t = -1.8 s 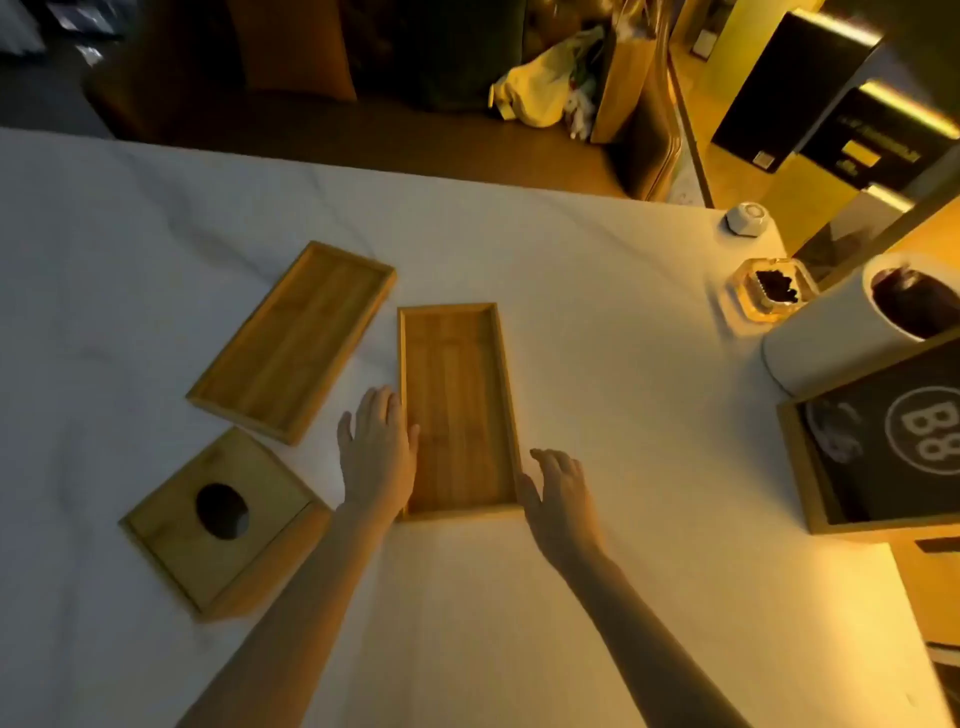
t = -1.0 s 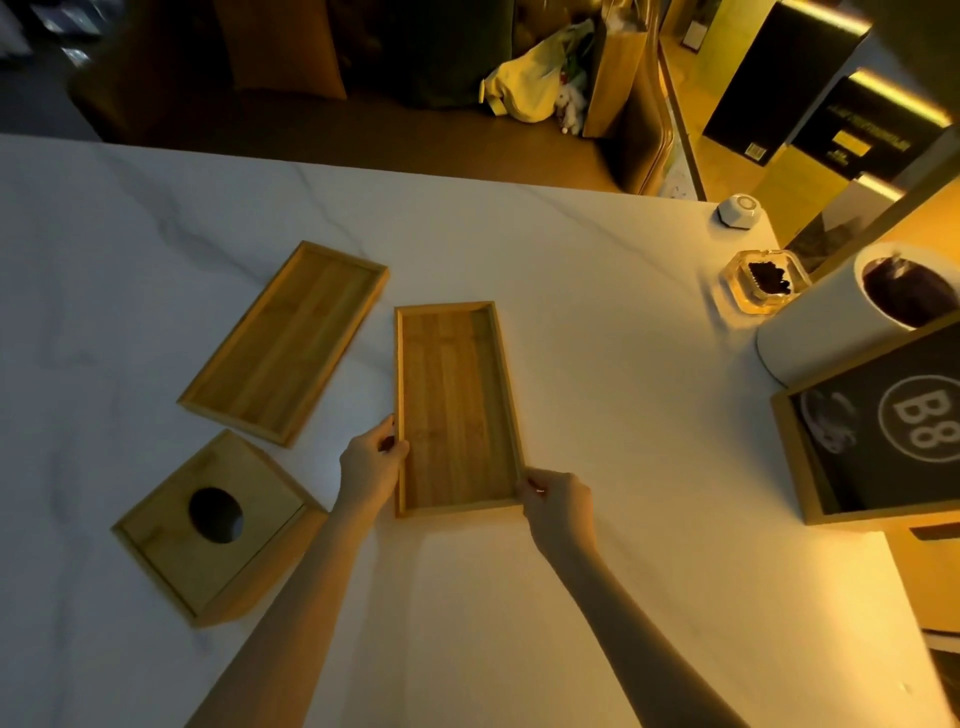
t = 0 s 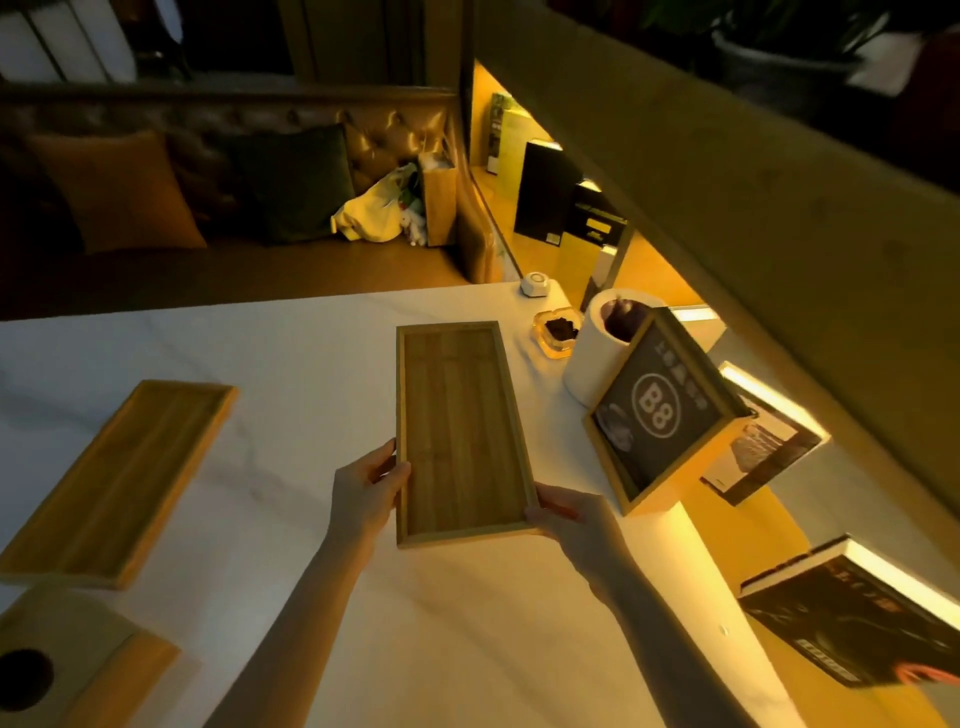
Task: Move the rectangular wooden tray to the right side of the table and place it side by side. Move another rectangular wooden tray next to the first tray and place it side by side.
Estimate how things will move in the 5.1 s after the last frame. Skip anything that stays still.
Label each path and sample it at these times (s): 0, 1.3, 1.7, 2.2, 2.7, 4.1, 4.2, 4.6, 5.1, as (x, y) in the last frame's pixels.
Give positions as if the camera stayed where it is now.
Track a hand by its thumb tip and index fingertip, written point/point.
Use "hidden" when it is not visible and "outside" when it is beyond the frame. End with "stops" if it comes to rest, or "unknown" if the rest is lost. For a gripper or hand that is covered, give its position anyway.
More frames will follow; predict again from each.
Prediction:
rectangular wooden tray: (459, 428) (533, 430) (535, 432) (539, 430) (540, 435) (546, 440) stops
left hand: (408, 457)/(402, 438) (496, 448)/(489, 433) (503, 455)/(494, 441) (511, 489)/(499, 455) (518, 501)/(508, 461) (529, 502)/(518, 471) (517, 489)/(507, 484) (370, 459)/(350, 485) (93, 462)/(97, 440)
right hand: (525, 505)/(518, 487) (594, 489)/(590, 481) (602, 491)/(597, 483) (555, 538)/(572, 496) (571, 543)/(584, 502) (576, 527)/(588, 503) (574, 507)/(581, 499) (472, 434)/(483, 452) (214, 446)/(223, 443)

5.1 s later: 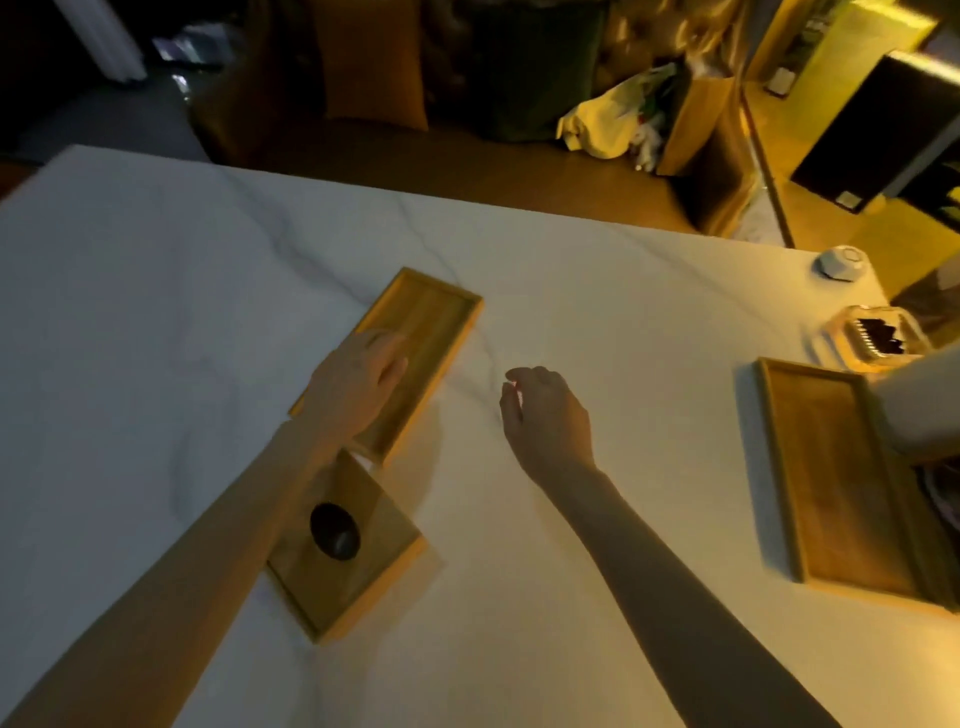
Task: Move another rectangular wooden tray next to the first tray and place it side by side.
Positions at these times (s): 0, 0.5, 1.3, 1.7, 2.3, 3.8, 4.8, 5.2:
rectangular wooden tray: (396, 357) (400, 368) (446, 345) (551, 347) (678, 413) (682, 438) (694, 440) (708, 446)
left hand: (400, 357)/(400, 333) (311, 391)/(310, 382) (371, 384)/(372, 371) (482, 419)/(479, 391) (637, 477)/(627, 454) (644, 492)/(628, 467) (669, 552)/(642, 492) (707, 572)/(658, 505)
right hand: (512, 379)/(510, 374) (403, 443)/(428, 410) (474, 408)/(473, 375) (604, 452)/(610, 398) (765, 527)/(759, 487) (757, 537)/(755, 508) (717, 598)/(746, 548) (734, 604)/(765, 553)

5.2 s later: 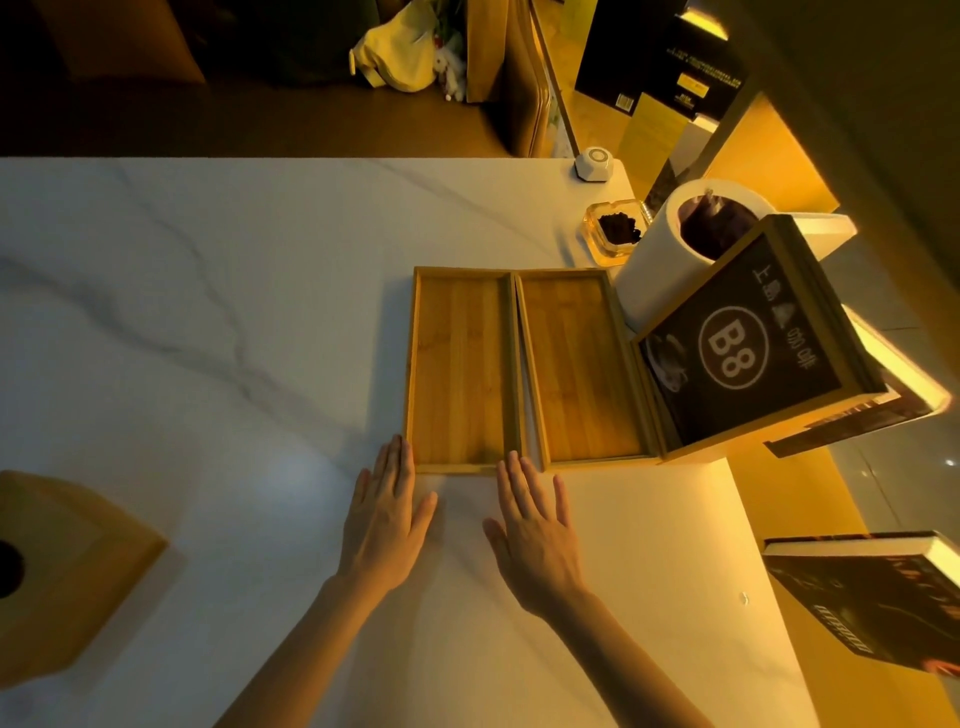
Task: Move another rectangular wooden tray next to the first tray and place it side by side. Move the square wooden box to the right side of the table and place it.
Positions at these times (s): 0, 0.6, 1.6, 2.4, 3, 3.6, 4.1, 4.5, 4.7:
square wooden box with oval hole: (50, 573) (50, 573) (50, 573) (50, 573) (50, 573) (48, 556) (83, 529) (218, 479) (335, 476)
left hand: (436, 491)/(404, 438) (447, 500)/(416, 443) (449, 511)/(423, 460) (438, 510)/(426, 456) (50, 525)/(78, 536) outside outside (90, 513)/(95, 514) (229, 505)/(234, 490)
right hand: (479, 511)/(500, 456) (492, 516)/(512, 460) (514, 515)/(532, 461) (516, 495)/(525, 462) (208, 472)/(240, 482) (36, 583)/(93, 559) (74, 563)/(128, 540) (215, 533)/(259, 491) (356, 533)/(405, 484)

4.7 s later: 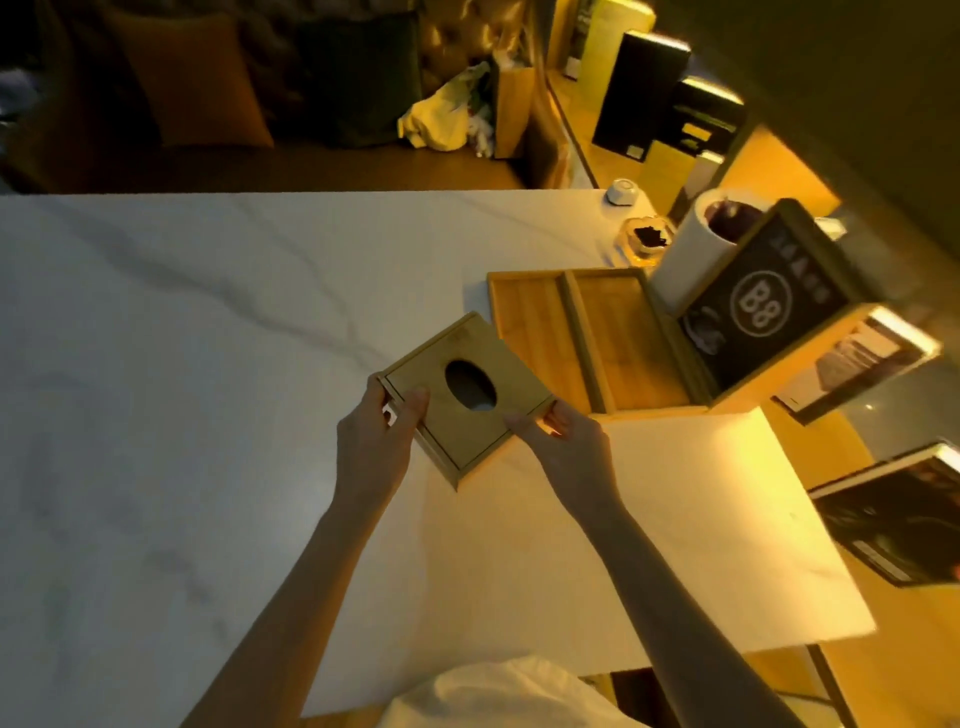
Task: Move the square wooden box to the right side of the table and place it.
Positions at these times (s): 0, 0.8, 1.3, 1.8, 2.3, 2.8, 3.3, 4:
square wooden box with oval hole: (465, 396) (690, 479) (693, 481) (696, 479) (697, 477) (712, 474) (740, 456) (772, 439)
left hand: (418, 387)/(411, 386) (671, 466)/(639, 462) (677, 473)/(648, 465) (705, 493)/(655, 431) (693, 487)/(661, 419) (730, 521)/(686, 443) (757, 492)/(721, 421) (783, 473)/(750, 403)
right hand: (507, 410)/(529, 390) (752, 490)/(756, 477) (757, 492)/(759, 478) (771, 507)/(782, 468) (759, 520)/(787, 489) (726, 521)/(767, 486) (761, 496)/(793, 469) (784, 473)/(828, 444)

